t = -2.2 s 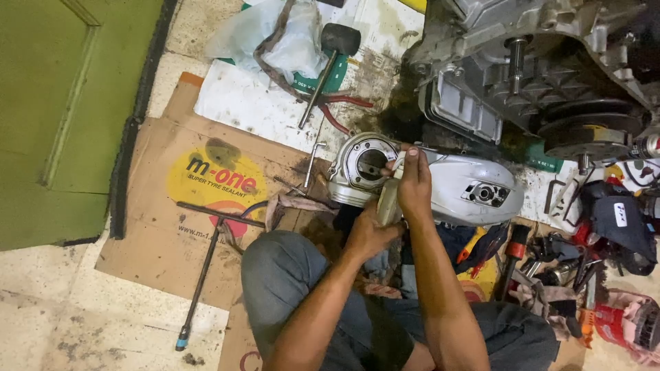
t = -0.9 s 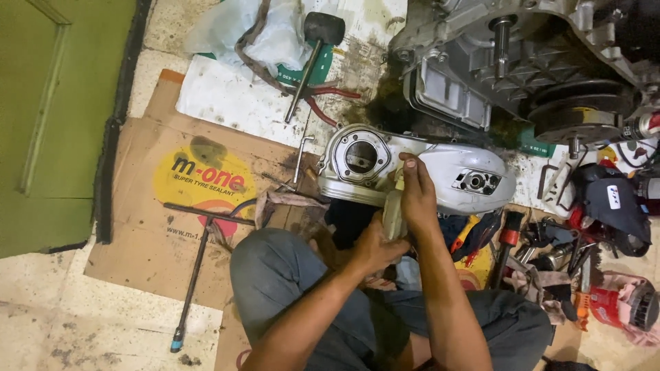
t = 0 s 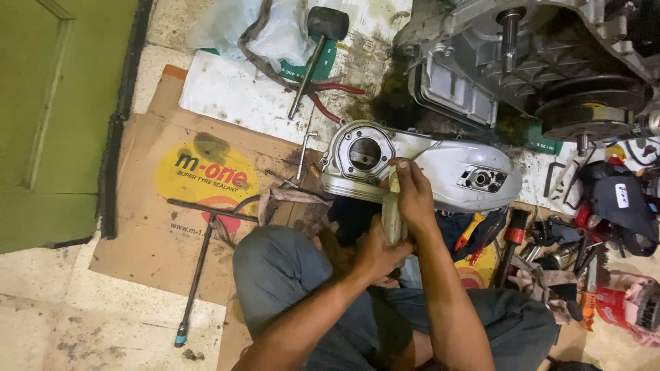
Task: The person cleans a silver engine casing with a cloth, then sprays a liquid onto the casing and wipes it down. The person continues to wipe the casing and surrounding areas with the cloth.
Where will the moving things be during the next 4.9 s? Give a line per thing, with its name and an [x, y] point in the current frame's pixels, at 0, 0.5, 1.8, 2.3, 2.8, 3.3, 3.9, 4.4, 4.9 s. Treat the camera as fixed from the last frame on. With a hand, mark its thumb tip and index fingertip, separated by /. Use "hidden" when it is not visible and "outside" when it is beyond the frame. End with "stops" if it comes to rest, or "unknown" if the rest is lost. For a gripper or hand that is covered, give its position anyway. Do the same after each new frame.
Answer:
clear spray bottle with pale yellow trigger: [392, 213] [377, 216] [364, 191] [392, 195] [414, 211] [423, 221] [424, 232] [419, 223] [429, 235]
left hand: [411, 241]/[392, 226] [399, 235]/[386, 225] [393, 211]/[377, 192] [410, 220]/[398, 203] [428, 246]/[412, 223] [438, 254]/[420, 228] [434, 260]/[421, 238] [433, 253]/[418, 227] [442, 269]/[428, 239]
right hand: [402, 160]/[386, 160] [367, 159]/[358, 162] [356, 137]/[346, 141] [410, 143]/[394, 144] [436, 162]/[420, 159] [461, 183]/[448, 172] [458, 189]/[439, 184] [451, 183]/[435, 178] [455, 199]/[457, 183]

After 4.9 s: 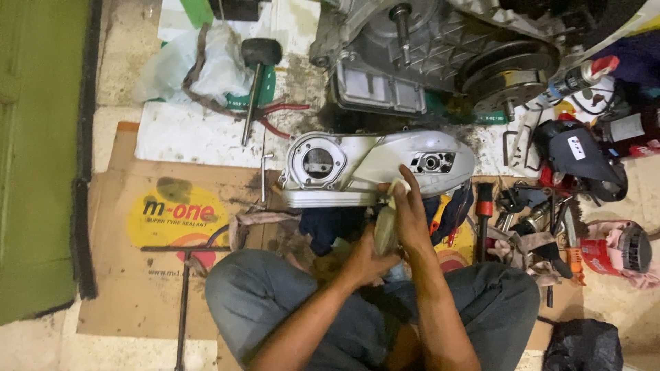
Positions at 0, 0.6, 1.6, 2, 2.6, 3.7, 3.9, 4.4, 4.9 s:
clear spray bottle with pale yellow trigger: [387, 226] [422, 253] [458, 188] [451, 191] [436, 195] [457, 191] [458, 191] [452, 195] [448, 208]
left hand: [407, 256]/[391, 230] [429, 280]/[408, 264] [468, 226]/[447, 205] [463, 230]/[435, 207] [452, 229]/[421, 205] [414, 186]/[415, 138] [416, 183]/[420, 126] [421, 198]/[422, 150] [452, 238]/[420, 201]
right hand: [397, 187]/[401, 172] [456, 221]/[444, 200] [481, 146]/[465, 136] [473, 146]/[455, 141] [453, 154]/[435, 147] [465, 149]/[452, 137] [468, 148]/[453, 136] [465, 150]/[446, 143] [468, 165]/[452, 157]

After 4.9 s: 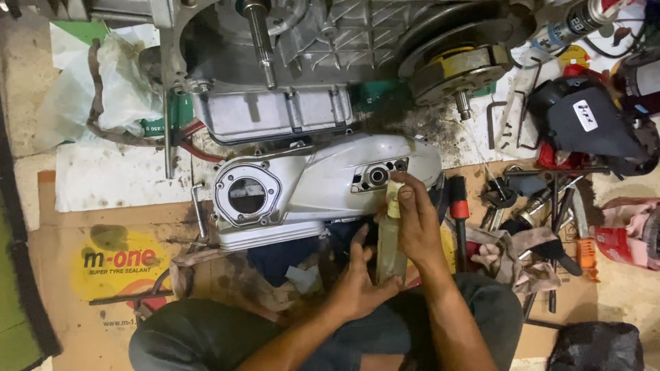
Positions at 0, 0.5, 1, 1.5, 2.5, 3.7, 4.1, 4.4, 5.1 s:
clear spray bottle with pale yellow trigger: [391, 242] [410, 245] [406, 251] [390, 258] [396, 257] [408, 253] [410, 236] [409, 236] [407, 230]
left hand: [399, 278]/[366, 226] [415, 282]/[388, 231] [412, 286]/[381, 236] [406, 284]/[381, 238] [411, 286]/[381, 234] [418, 284]/[386, 229] [413, 269]/[379, 220] [410, 267]/[381, 222] [406, 260]/[378, 216]
right hand: [405, 192]/[392, 176] [437, 192]/[418, 186] [424, 199]/[408, 194] [381, 209]/[382, 181] [388, 197]/[383, 193] [418, 188]/[404, 185] [436, 175]/[428, 172] [438, 174]/[428, 175] [430, 176]/[425, 156]

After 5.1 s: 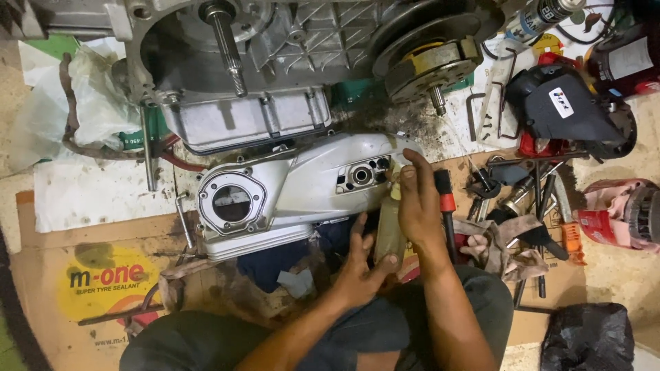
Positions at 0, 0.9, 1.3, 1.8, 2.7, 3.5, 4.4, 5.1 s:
clear spray bottle with pale yellow trigger: [391, 227] [344, 219] [348, 229] [372, 249] [381, 250] [377, 244] [377, 258] [403, 231]
black brush with red collar: [449, 214] [448, 213] [453, 204] [453, 203] [437, 205] [430, 208] [439, 217] [439, 217]
left hand: [393, 256]/[363, 214] [362, 245]/[342, 198] [362, 259]/[343, 208] [367, 279]/[361, 216] [359, 256]/[368, 212] [364, 252]/[369, 210] [387, 272]/[361, 207] [393, 263]/[367, 213]
right hand: [409, 171]/[403, 152] [440, 241]/[450, 234] [444, 229]/[460, 210] [421, 192]/[426, 183] [405, 185]/[417, 176] [391, 188]/[406, 188] [378, 240]/[382, 209] [407, 180]/[399, 168]

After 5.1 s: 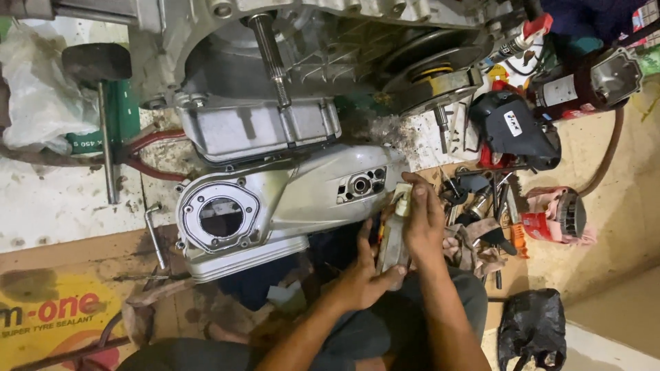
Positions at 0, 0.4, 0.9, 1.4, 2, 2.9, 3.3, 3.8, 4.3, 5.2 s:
clear spray bottle with pale yellow trigger: [393, 237] [393, 237] [392, 242] [395, 244] [405, 247] [378, 273] [370, 258] stops
dirty pink rag: [472, 245] [472, 245] [472, 245] [472, 245] [472, 245] [476, 247] [573, 193] [533, 113] [533, 116] [566, 134]
left hand: [400, 270]/[366, 221] [393, 263]/[365, 215] [395, 266]/[368, 216] [399, 267]/[374, 222] [399, 279]/[376, 231] [395, 298]/[381, 238] [367, 265]/[393, 228] [500, 147]/[509, 96] [476, 105]/[473, 81] [472, 108]/[481, 90]
right hand: [418, 191]/[403, 179] [426, 185]/[396, 196] [423, 183]/[413, 187] [424, 180]/[408, 186] [417, 207]/[402, 198] [476, 265]/[480, 267] [616, 202]/[623, 191] [521, 135]/[536, 117] [536, 128]/[534, 118] [570, 139]/[577, 142]

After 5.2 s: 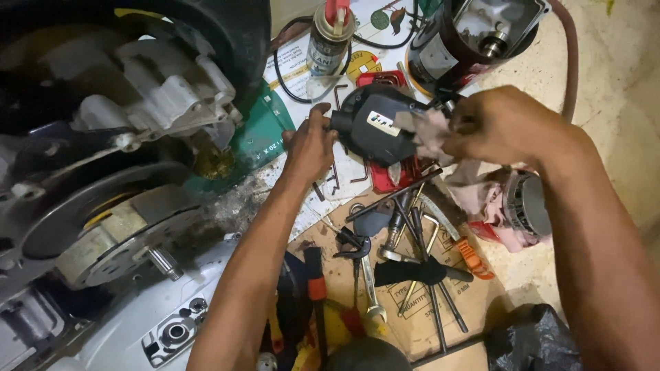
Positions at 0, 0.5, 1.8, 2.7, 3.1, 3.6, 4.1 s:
dirty pink rag: [438, 142] [357, 98] [508, 277] [367, 365] stops
silver engine casing cover: [134, 340] [134, 340] [134, 340] [156, 335] [133, 365] outside outside
left hand: [329, 136]/[329, 108] [326, 134]/[323, 109] outside outside outside outside unknown
right hand: [445, 150]/[461, 145] [340, 131]/[338, 117] [562, 283]/[585, 279] [230, 247]/[268, 238] [165, 305]/[229, 266] [242, 292]/[240, 282] [202, 336]/[198, 334]

